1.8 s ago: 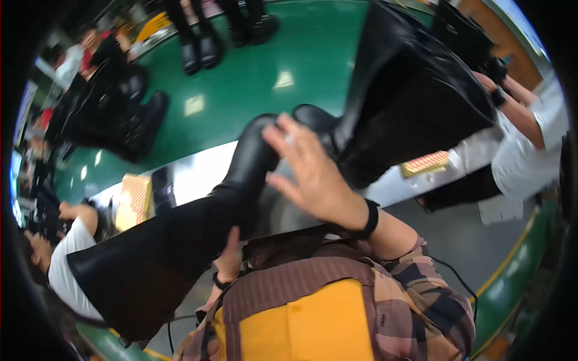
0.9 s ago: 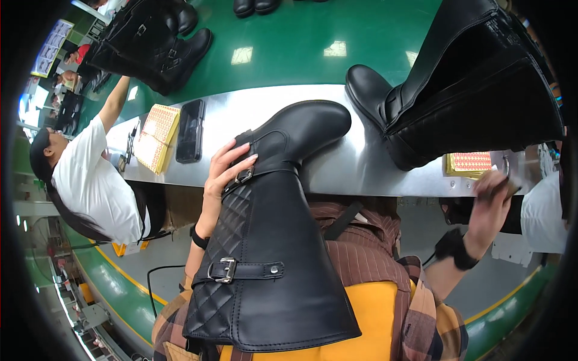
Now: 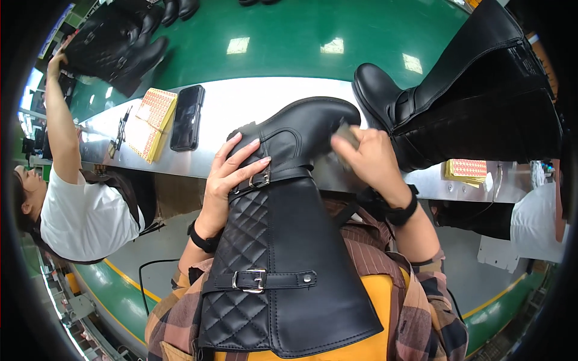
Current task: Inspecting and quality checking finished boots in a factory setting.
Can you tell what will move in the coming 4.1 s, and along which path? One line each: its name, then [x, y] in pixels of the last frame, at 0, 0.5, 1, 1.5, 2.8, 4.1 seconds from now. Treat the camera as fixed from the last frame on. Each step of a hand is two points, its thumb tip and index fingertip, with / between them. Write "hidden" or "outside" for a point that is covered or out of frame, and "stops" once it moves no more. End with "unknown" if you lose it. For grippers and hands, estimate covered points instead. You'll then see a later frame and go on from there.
black quilted tall boot: [282, 226] [286, 227] [272, 223] [257, 218] [268, 218] [248, 56]
small gray-brown cleaning block: [345, 141] [356, 131] [350, 113] [490, 175] hidden hidden
right hand: [337, 127]/[348, 138] [348, 124]/[350, 130] [341, 108]/[348, 118] [490, 170]/[485, 168] [467, 159]/[470, 155] [442, 149]/[461, 135]

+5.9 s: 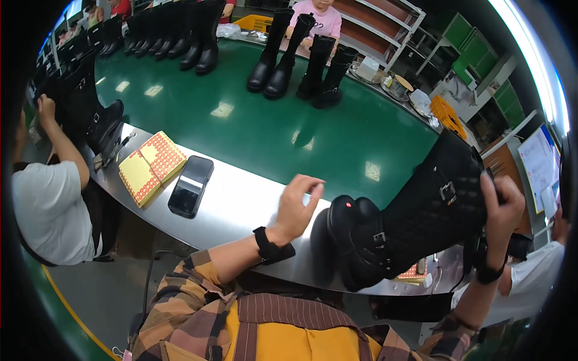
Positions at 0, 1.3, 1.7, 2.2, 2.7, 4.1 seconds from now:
black quilted tall boot: [417, 217] [483, 211] [483, 211] [483, 211] hidden hidden
black quilted tall boot: [384, 262] [497, 215] [497, 215] [497, 215] hidden hidden
left hand: [318, 188]/[320, 184] [288, 185]/[292, 190] [284, 182]/[287, 187] [283, 177]/[285, 180] [288, 181]/[290, 183] [296, 177]/[295, 182]
right hand: [485, 177]/[494, 196] [347, 186]/[349, 185] [343, 208]/[337, 209] [347, 207]/[340, 208] [347, 207]/[341, 208] [350, 204]/[346, 206]

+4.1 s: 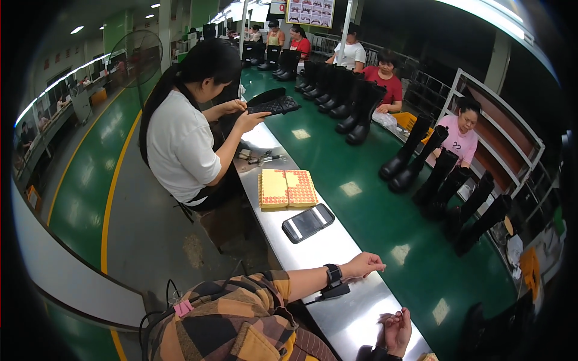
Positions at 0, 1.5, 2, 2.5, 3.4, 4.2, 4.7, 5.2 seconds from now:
black quilted tall boot: hidden [493, 325] [478, 306] [444, 288] [395, 241] [388, 252] [358, 273] [378, 263]
black quilted tall boot: hidden [494, 346] [476, 337] [455, 349] [456, 357] [454, 352] stops
left hand: [384, 266]/[381, 270] [372, 267]/[371, 270] [399, 327]/[429, 285] [416, 323]/[439, 278] [381, 273]/[382, 267] [368, 306]/[396, 298] [305, 318]/[340, 324] [349, 317]/[373, 310]
right hand: [408, 310]/[404, 309] [510, 327]/[514, 332] [506, 307]/[513, 316] outside outside [400, 283]/[411, 272] [420, 281]/[401, 291] [402, 285]/[408, 274]

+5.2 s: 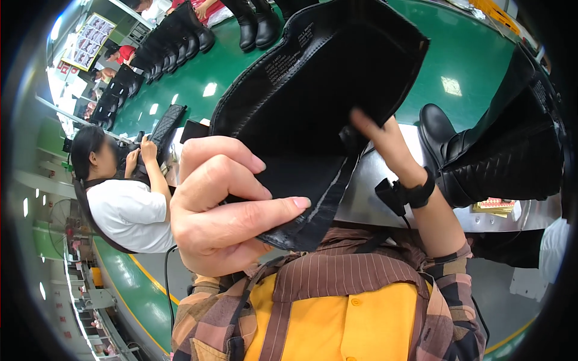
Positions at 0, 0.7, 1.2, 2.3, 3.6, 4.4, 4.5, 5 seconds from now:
black quilted tall boot: [312, 117] [292, 113] [298, 103] [295, 95] [299, 101] stops
black quilted tall boot: [497, 149] [497, 149] [497, 149] [497, 149] [509, 141] [511, 142] [522, 141] [520, 144]
left hand: [287, 232]/[295, 205] [311, 199]/[312, 171] [338, 161]/[328, 148] [346, 178]/[337, 160] [439, 189]/[431, 191] [473, 182]/[465, 201] [510, 182]/[495, 209] [514, 172]/[500, 201]
right hand: [347, 115]/[349, 95] [332, 93]/[358, 53] [358, 165]/[363, 166] [367, 94]/[369, 146] [451, 202]/[458, 185] [448, 200]/[457, 182] [446, 200]/[457, 176] [441, 205]/[457, 178]

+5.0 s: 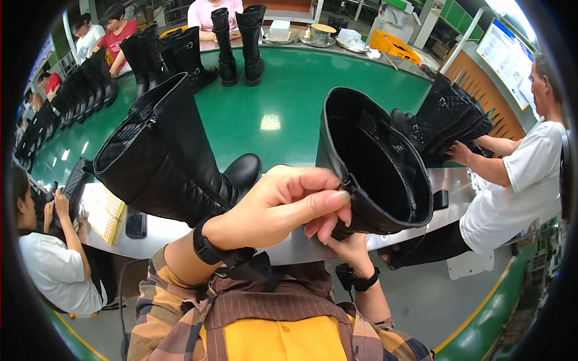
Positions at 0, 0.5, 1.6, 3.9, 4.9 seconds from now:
black quilted tall boot: [172, 162] [172, 162] [192, 145] [227, 100] [234, 96]
black quilted tall boot: [370, 167] [359, 178] [320, 142] [286, 95] [287, 96]
left hand: [341, 196]/[338, 222] [223, 259]/[216, 255] [225, 157]/[241, 152] [209, 152]/[228, 148] [214, 159]/[242, 157]
right hand: [321, 236]/[332, 209] [312, 235]/[315, 215] [294, 165]/[279, 158] [312, 154]/[298, 148] [290, 167]/[291, 149]

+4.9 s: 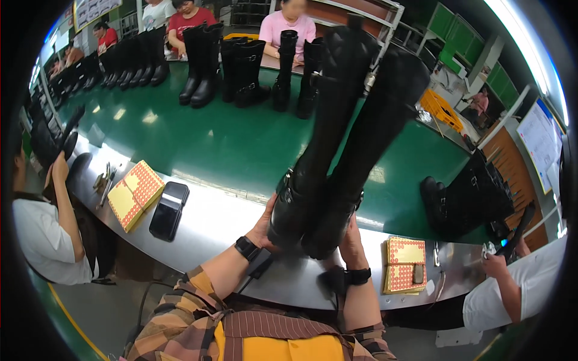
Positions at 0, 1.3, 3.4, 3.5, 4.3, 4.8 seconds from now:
black quilted tall boot: [321, 140] [400, 114] [379, 100] stops
black quilted tall boot: [363, 153] [370, 111] [352, 91] stops
left hand: [273, 191]/[305, 199] [287, 205]/[301, 211] [301, 221]/[315, 231] stops
right hand: [345, 220]/[345, 201] [370, 135]/[384, 125] [294, 224]/[286, 234] stops

